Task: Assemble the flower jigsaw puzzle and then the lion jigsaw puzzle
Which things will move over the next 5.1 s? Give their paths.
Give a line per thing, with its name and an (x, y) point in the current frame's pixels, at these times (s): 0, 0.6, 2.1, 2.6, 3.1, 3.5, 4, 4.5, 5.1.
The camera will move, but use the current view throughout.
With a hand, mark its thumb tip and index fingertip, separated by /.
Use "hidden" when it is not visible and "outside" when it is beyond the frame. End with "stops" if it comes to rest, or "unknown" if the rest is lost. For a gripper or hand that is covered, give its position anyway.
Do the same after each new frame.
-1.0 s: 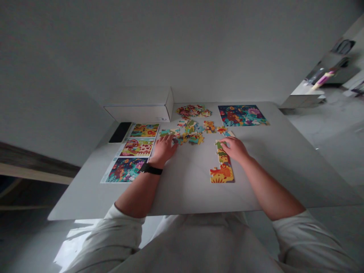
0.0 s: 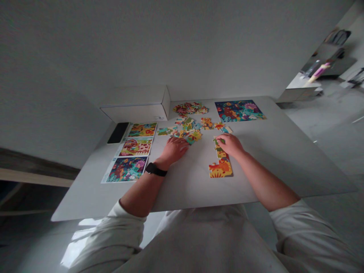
teal, green and red puzzle piece: (189, 140) (191, 147) (184, 146) stops
left hand: (186, 147)/(189, 146) (186, 148)/(191, 147) (178, 146)/(187, 143) (182, 146)/(186, 141) (182, 145)/(183, 140) (175, 142)/(174, 133) (175, 141)/(175, 135) (155, 135)/(155, 130) (161, 136)/(162, 130)
right hand: (218, 140)/(215, 141) (218, 140)/(215, 141) (233, 136)/(231, 132) (231, 135)/(230, 129) (234, 136)/(231, 129) (231, 136)/(226, 131) (228, 138)/(223, 133) (224, 139)/(218, 137) (223, 138)/(218, 137)

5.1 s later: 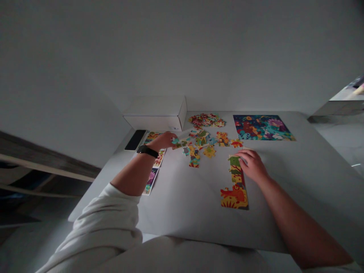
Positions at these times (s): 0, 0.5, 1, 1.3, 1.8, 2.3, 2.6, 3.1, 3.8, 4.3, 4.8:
teal and green puzzle piece: (177, 143) (184, 154) (201, 170) (195, 177) (183, 179) stops
yellow puzzle piece with blue spot: (195, 152) (195, 152) (195, 152) (195, 152) (195, 152) (195, 151) (185, 150) stops
left hand: (174, 146)/(176, 141) (183, 152)/(181, 151) (201, 166)/(198, 165) (197, 175)/(196, 172) (185, 171)/(186, 167) (195, 162)/(196, 156) (189, 160)/(188, 151) (191, 160)/(188, 149) stops
right hand: (240, 159)/(234, 156) (239, 158)/(234, 155) (238, 159)/(234, 152) (238, 159)/(233, 154) (239, 158)/(234, 156) (241, 157)/(235, 155) (224, 155)/(218, 152) (212, 144)/(208, 140) (207, 148)/(203, 145) (210, 144)/(204, 140) (209, 148)/(205, 146)

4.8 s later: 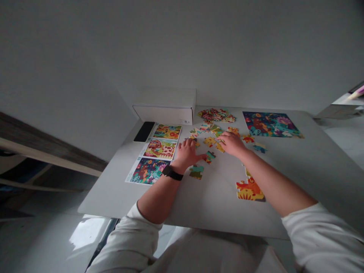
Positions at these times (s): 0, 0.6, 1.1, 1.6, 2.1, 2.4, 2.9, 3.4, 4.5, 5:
teal and green puzzle piece: (197, 171) (197, 171) (197, 171) (197, 171) (197, 171) (189, 170) stops
yellow puzzle piece with green leaf: (220, 147) (220, 147) (220, 147) (220, 147) (220, 147) (221, 148) (226, 161) (234, 175) (233, 189) (233, 188)
teal, green and red puzzle piece: (209, 157) (208, 157) (209, 157) (209, 157) (207, 155) (198, 154) stops
left hand: (204, 154)/(197, 142) (192, 148)/(192, 141) (191, 145)/(192, 140) (201, 156)/(202, 149) (203, 173)/(210, 158) (194, 170)/(201, 153) (222, 161)/(217, 153) (230, 184)/(234, 171) (227, 194)/(230, 188) (228, 193)/(230, 187)
right hand: (220, 142)/(215, 141) (217, 162)/(211, 160) (229, 157)/(224, 153) (227, 154)/(222, 150) (221, 149)/(224, 144) (221, 154)/(223, 146) (228, 162)/(230, 155) (234, 171)/(233, 163) (247, 190)/(243, 190) (247, 193)/(244, 194)

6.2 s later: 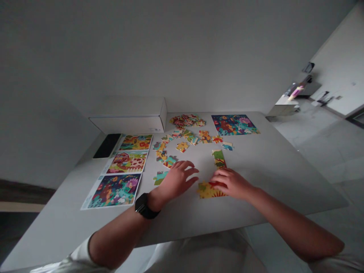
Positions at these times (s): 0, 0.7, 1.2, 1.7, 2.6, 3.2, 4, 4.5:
green, blue and cream puzzle piece: (193, 139) (193, 139) (191, 153) (195, 154) (195, 154) (204, 151) (214, 154) (214, 154)
green and yellow puzzle piece: (188, 136) (188, 136) (185, 153) hidden hidden hidden (182, 148) (182, 148)
left hand: (197, 178)/(199, 172) (182, 163)/(180, 155) (187, 167)/(189, 157) (190, 155)/(196, 145) (196, 151)/(195, 144) (200, 157)/(203, 148) (207, 158)/(211, 154) (206, 158)/(209, 155)
right hand: (215, 186)/(210, 183) (196, 151)/(193, 147) (201, 159)/(195, 156) (217, 142)/(210, 140) (205, 149)/(204, 145) (204, 148)/(206, 147) (222, 152)/(216, 153) (222, 155)/(215, 156)

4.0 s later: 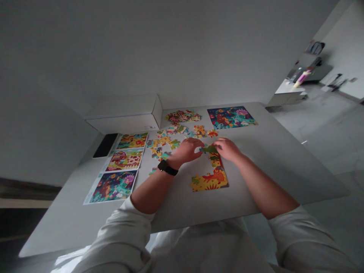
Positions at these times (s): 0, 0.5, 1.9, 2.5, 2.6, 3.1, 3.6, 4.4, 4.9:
blue and cream sky puzzle piece: (222, 140) (222, 140) (222, 140) (222, 140) (222, 140) (222, 140) (222, 140) (197, 154) (196, 153)
left hand: (201, 152)/(205, 148) (201, 153)/(204, 149) (202, 147)/(206, 141) (173, 146)/(177, 143) (174, 148)/(177, 143) (174, 149)/(178, 144) (174, 151)/(179, 146) (196, 160)/(197, 153) (194, 160)/(194, 154)
right hand: (216, 146)/(211, 147) (216, 148)/(210, 150) (219, 146)/(212, 147) (231, 140)/(228, 135) (232, 140)/(230, 136) (230, 140)/(229, 141) (229, 141)/(228, 142) (203, 155)/(202, 147) (203, 151)/(202, 146)

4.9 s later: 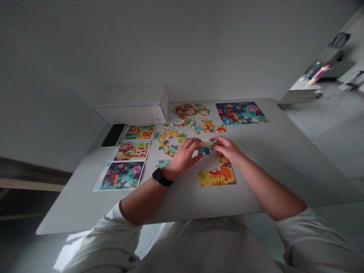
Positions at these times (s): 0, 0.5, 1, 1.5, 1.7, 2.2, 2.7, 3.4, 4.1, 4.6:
left hand: (202, 155)/(202, 149) (198, 148)/(200, 142) (200, 149)/(204, 145) (201, 148)/(204, 146) (200, 147)/(204, 146) (193, 146)/(198, 135) (166, 148)/(166, 140) (169, 156)/(173, 151) (174, 154)/(177, 152) (173, 151)/(177, 147)
right hand: (212, 146)/(210, 141) (220, 147)/(214, 145) stops

